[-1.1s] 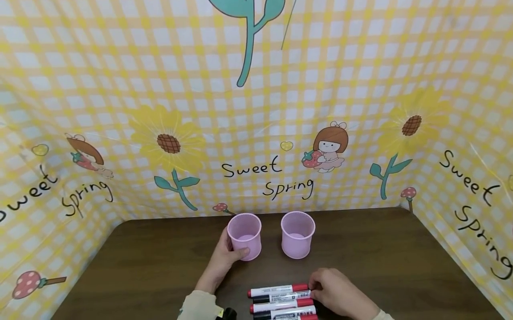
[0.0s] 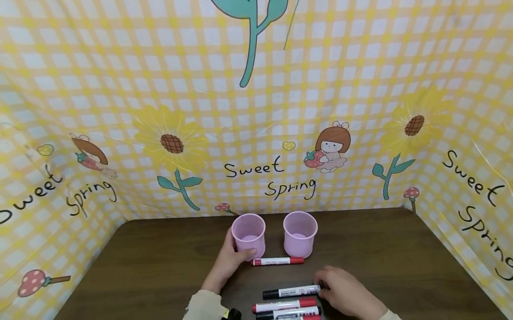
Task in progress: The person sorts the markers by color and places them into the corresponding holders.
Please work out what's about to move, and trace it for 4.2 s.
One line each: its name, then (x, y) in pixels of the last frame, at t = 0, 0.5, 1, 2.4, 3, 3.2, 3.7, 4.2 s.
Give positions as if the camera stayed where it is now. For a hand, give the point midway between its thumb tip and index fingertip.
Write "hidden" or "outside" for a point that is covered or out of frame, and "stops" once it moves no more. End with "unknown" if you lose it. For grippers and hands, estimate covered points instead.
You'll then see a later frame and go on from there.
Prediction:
white marker with black cap: (291, 292) (294, 277) (311, 268) (255, 214) (243, 225) stops
right hand: (308, 289) (307, 274) (311, 253) (247, 197) (232, 211) stops

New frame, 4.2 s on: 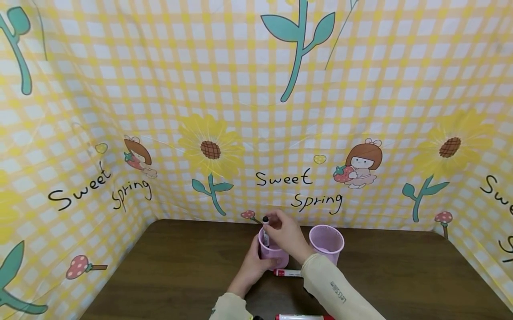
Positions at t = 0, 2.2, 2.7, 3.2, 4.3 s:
right hand: (256, 219) outside unknown

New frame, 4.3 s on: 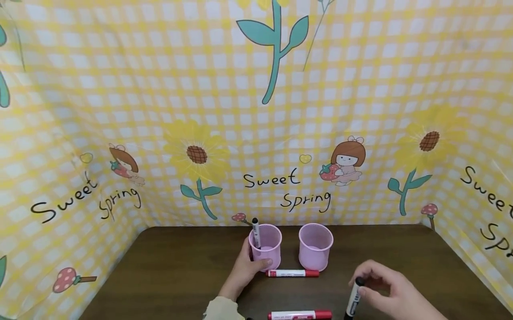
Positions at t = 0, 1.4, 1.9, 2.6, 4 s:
white marker with black cap: (354, 300) (280, 221) (269, 228) (265, 234) (264, 234)
right hand: (347, 282) (271, 203) (258, 213) (255, 220) (262, 213)

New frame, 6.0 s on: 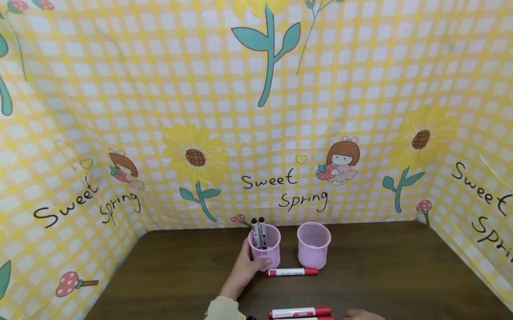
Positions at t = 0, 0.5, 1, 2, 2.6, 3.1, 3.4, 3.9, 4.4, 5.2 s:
white marker with black cap: hidden hidden (339, 305) (278, 221) (271, 232) stops
right hand: outside outside (334, 290) (270, 209) (261, 222) (259, 223) (259, 223) (259, 222) (259, 222) (308, 226)

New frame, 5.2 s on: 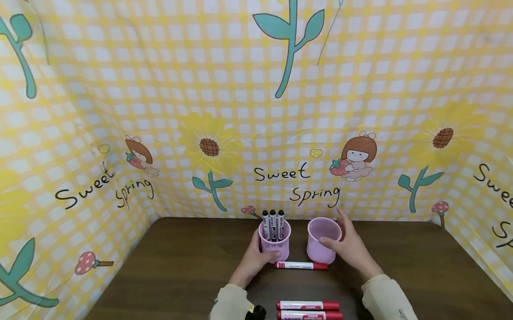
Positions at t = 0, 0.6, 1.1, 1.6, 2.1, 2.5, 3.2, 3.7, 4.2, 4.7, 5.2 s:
slim white marker with red cap: (301, 265) (301, 265) (301, 265) (301, 264) (306, 288) (303, 288) (302, 273) (313, 260) (304, 226) (328, 220) (327, 228)
left hand: (263, 236) (260, 233) (253, 250) (280, 265) (281, 279) (277, 284) (279, 267) (293, 245) (305, 208) (322, 203) (321, 214)
right hand: (319, 221) (312, 233) stops

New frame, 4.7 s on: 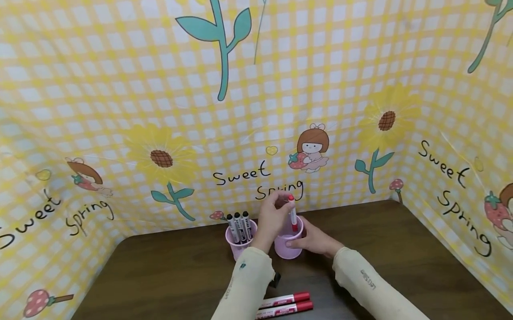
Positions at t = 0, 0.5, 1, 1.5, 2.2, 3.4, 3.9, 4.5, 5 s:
white marker with red cap and label: (281, 300) (281, 300) (281, 300) (281, 300) (281, 300) (282, 298) (278, 289) (268, 279) (266, 263)
left hand: (284, 199) (285, 209) (285, 208) (286, 207) (283, 201) (250, 299) (248, 285) (243, 267) (247, 245)

